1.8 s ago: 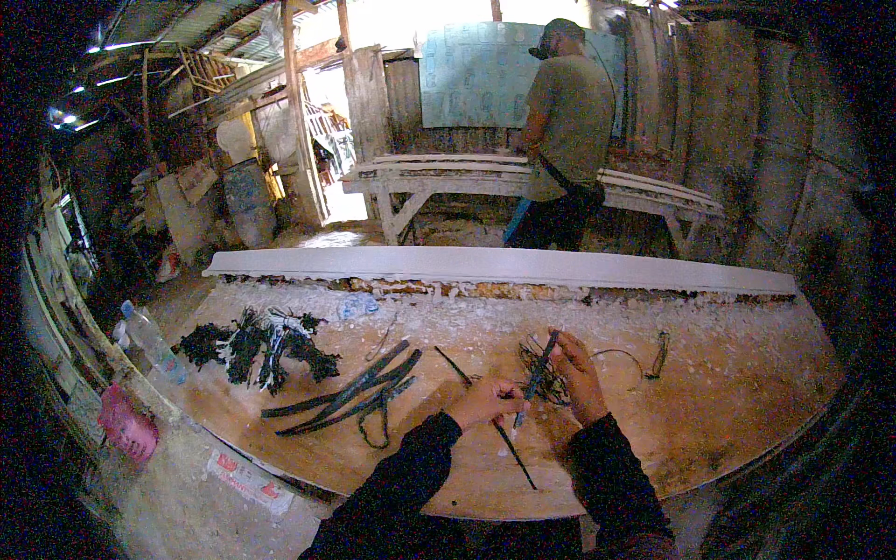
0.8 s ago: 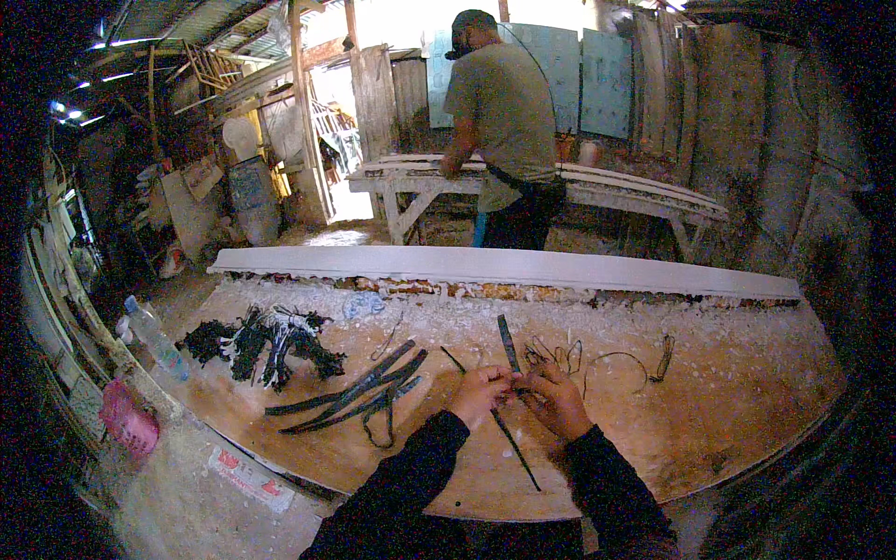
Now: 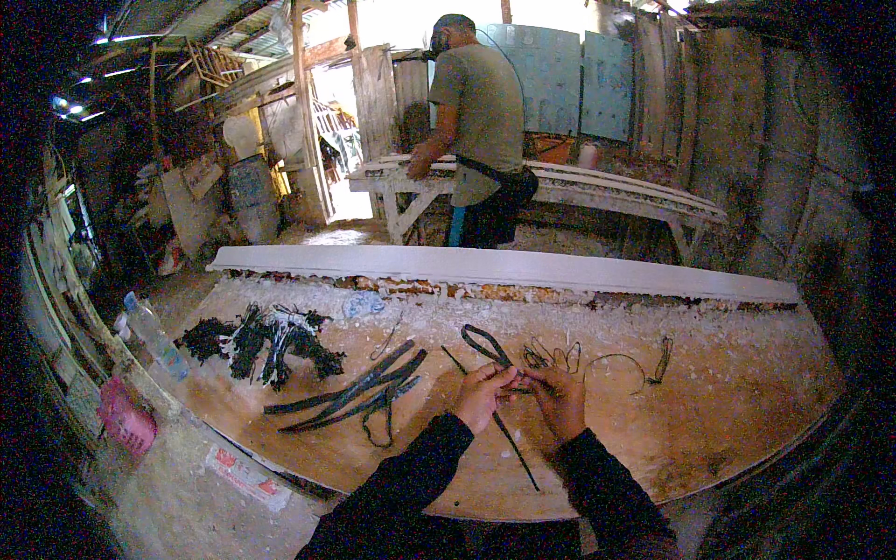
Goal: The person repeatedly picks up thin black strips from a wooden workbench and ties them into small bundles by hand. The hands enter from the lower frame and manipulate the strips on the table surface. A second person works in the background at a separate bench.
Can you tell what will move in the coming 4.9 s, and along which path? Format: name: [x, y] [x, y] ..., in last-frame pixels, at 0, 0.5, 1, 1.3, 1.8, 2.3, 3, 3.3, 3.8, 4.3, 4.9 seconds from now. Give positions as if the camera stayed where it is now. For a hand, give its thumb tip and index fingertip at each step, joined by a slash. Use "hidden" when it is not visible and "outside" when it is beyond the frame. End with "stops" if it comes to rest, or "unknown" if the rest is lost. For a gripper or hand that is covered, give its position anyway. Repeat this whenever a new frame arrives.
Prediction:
black strip split into strands: [489, 349] [492, 359] [530, 360] [532, 356] [536, 347] [544, 359] [527, 380] [529, 383] [527, 380] [531, 383] [530, 375]
left hand: [511, 370]/[514, 373] [515, 372]/[510, 376] [519, 381]/[514, 379] [519, 375]/[514, 375] [514, 377]/[513, 375] [516, 379]/[515, 371] [516, 379]/[511, 366] [525, 384]/[514, 366] [519, 379]/[501, 356] [516, 381]/[507, 357] [523, 386]/[510, 361]

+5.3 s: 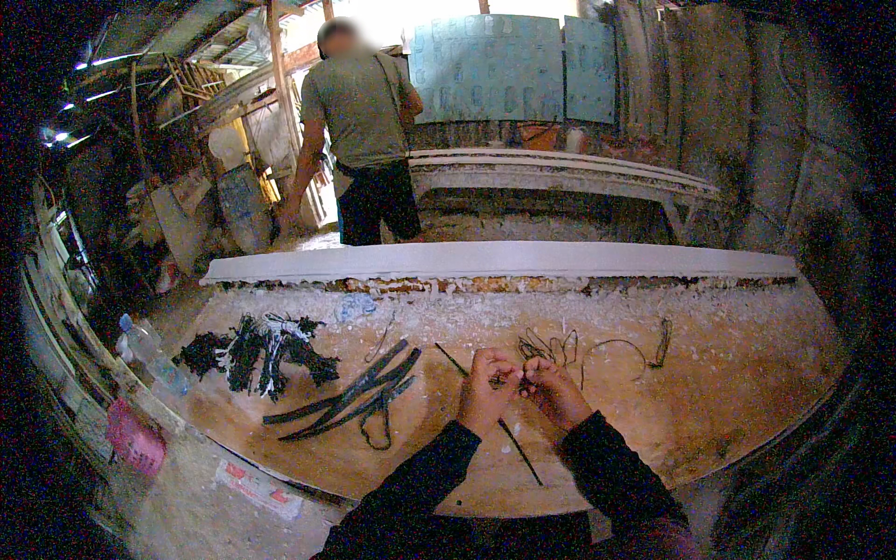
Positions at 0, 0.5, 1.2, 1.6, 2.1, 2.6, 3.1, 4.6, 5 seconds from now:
left hand: [517, 373]/[504, 360] [514, 371]/[517, 364] [517, 376]/[519, 366] [518, 376]/[516, 368] [515, 372]/[516, 370] [510, 371]/[510, 371] [498, 361]/[498, 359] [350, 260]/[365, 252] [364, 324]/[375, 316]
right hand: [529, 373]/[530, 373] [530, 371]/[526, 369] [529, 373]/[529, 369] [525, 375]/[524, 368] [522, 375]/[525, 373] [519, 379]/[518, 371] [520, 378]/[516, 368] [349, 302]/[354, 302] [372, 347]/[375, 345]

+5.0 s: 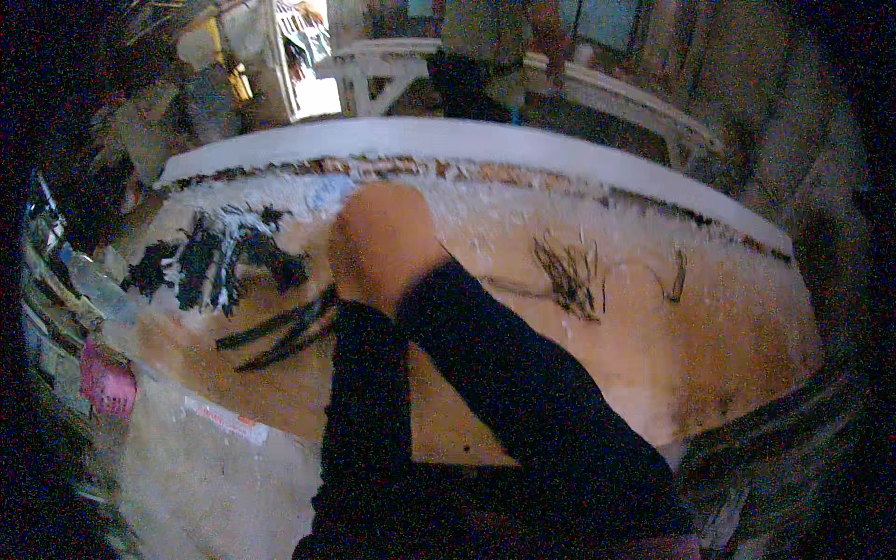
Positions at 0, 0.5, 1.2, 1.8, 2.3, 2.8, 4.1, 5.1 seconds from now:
black strip split into strands: hidden [470, 250] [512, 270] [535, 262] [518, 245] [505, 259] [488, 273] [526, 252]
left hand: [348, 202]/[364, 191] [469, 230]/[468, 234] [500, 254]/[488, 251] [528, 275]/[526, 254] [488, 253]/[486, 251] [489, 251]/[483, 251] [465, 246]/[461, 242] [507, 266]/[498, 268]
right hand: [358, 233]/[362, 231] [488, 264]/[480, 254] [515, 287]/[530, 259] [542, 261]/[540, 247] [572, 245]/[568, 234] [540, 272]/[538, 263] [513, 306]/[509, 301] [557, 250]/[561, 241]

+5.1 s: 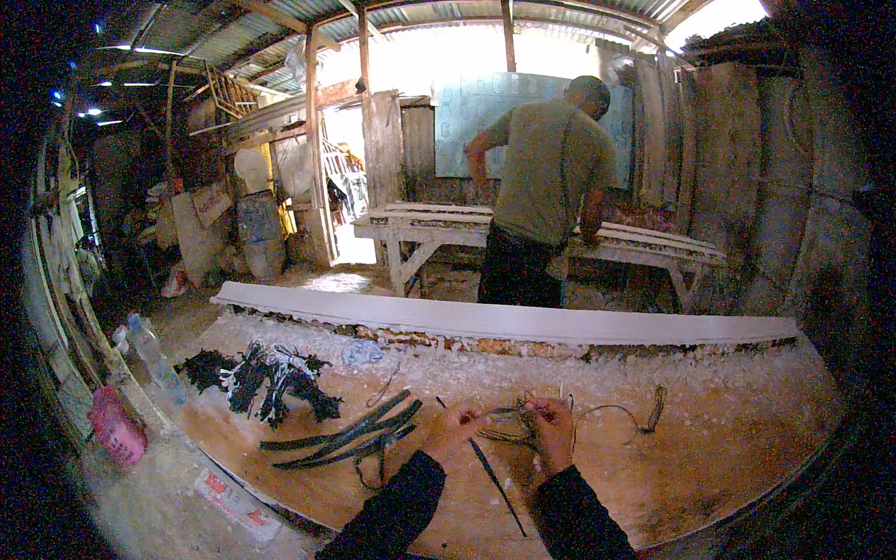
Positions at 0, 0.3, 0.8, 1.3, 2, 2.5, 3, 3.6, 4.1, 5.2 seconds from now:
black strip split into strands: [504, 412] [472, 418] [474, 428] [499, 421] [528, 432] [500, 410] [469, 428] [495, 422] [525, 428] [459, 423]
left hand: [489, 423]/[484, 424] [457, 405]/[456, 404] [469, 415]/[469, 410] [486, 425]/[484, 420] [527, 463]/[521, 459] [482, 412]/[474, 411] [467, 399]/[462, 400] [493, 413]/[498, 404] [515, 450]/[511, 454] [453, 400]/[447, 402]
right hand: [526, 409]/[531, 402] [490, 442]/[488, 435] [480, 454]/[484, 449] [521, 423]/[524, 421] [531, 409]/[528, 409] [527, 421]/[533, 416] [478, 457]/[476, 451] [499, 438]/[506, 434] [540, 416]/[543, 411] [470, 457]/[467, 448]

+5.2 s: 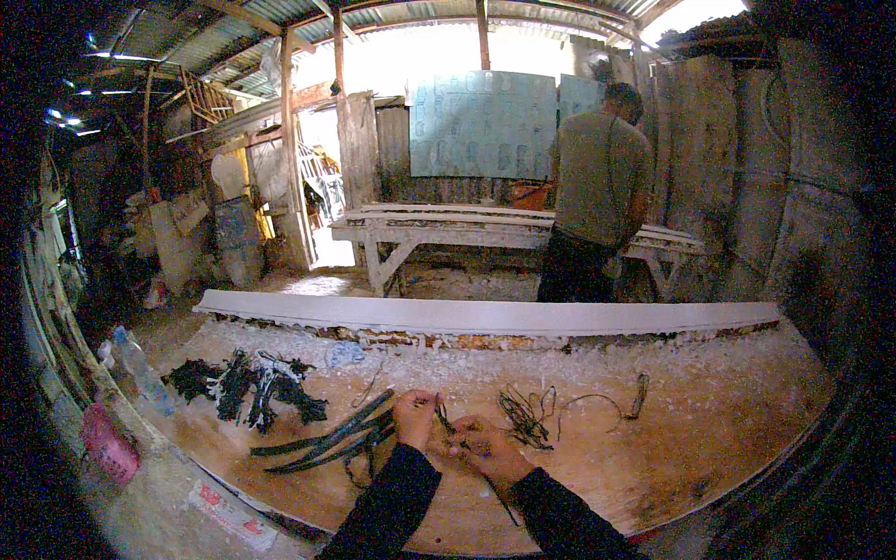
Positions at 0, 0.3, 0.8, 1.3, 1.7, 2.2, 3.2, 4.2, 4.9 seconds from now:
black strip split into strands: [444, 419] [446, 423] [468, 423] [504, 422] [508, 425] [509, 422] [455, 412] [446, 418] [448, 423]
left hand: [437, 396]/[430, 399] [448, 400]/[441, 404] [461, 418]/[463, 410] [494, 437]/[494, 434] [504, 446]/[505, 450] [505, 450]/[504, 453] [434, 392]/[437, 398] stops
right hand: [457, 451]/[454, 443] [457, 453]/[449, 445] [474, 435]/[478, 433] [511, 414]/[516, 403] [508, 411]/[503, 398] [515, 405]/[518, 401] [477, 432]/[478, 433] [459, 443]/[465, 435] [461, 445]/[459, 433]

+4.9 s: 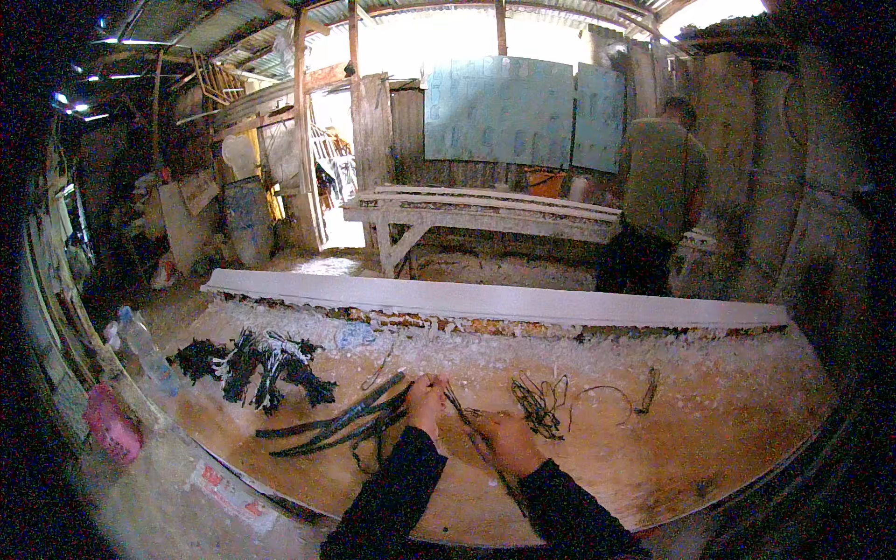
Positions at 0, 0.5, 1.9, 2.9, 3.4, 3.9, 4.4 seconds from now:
black strip split into strands: [459, 409] [534, 392] hidden hidden hidden hidden hidden
long thin black strip: [484, 454] [484, 454] [472, 427] [484, 409] [474, 388] [457, 385] [494, 366]
left hand: [443, 376]/[444, 382] [456, 413]/[473, 402] [467, 431]/[468, 423] [477, 417]/[479, 405] [448, 377]/[448, 370] [418, 364]/[417, 359] [428, 372]/[430, 365]
right hand: [472, 432]/[470, 420] [539, 389]/[544, 393] [477, 437]/[482, 440] [500, 415]/[497, 405] [494, 408]/[489, 410] [492, 413]/[488, 424] [555, 377]/[547, 369]

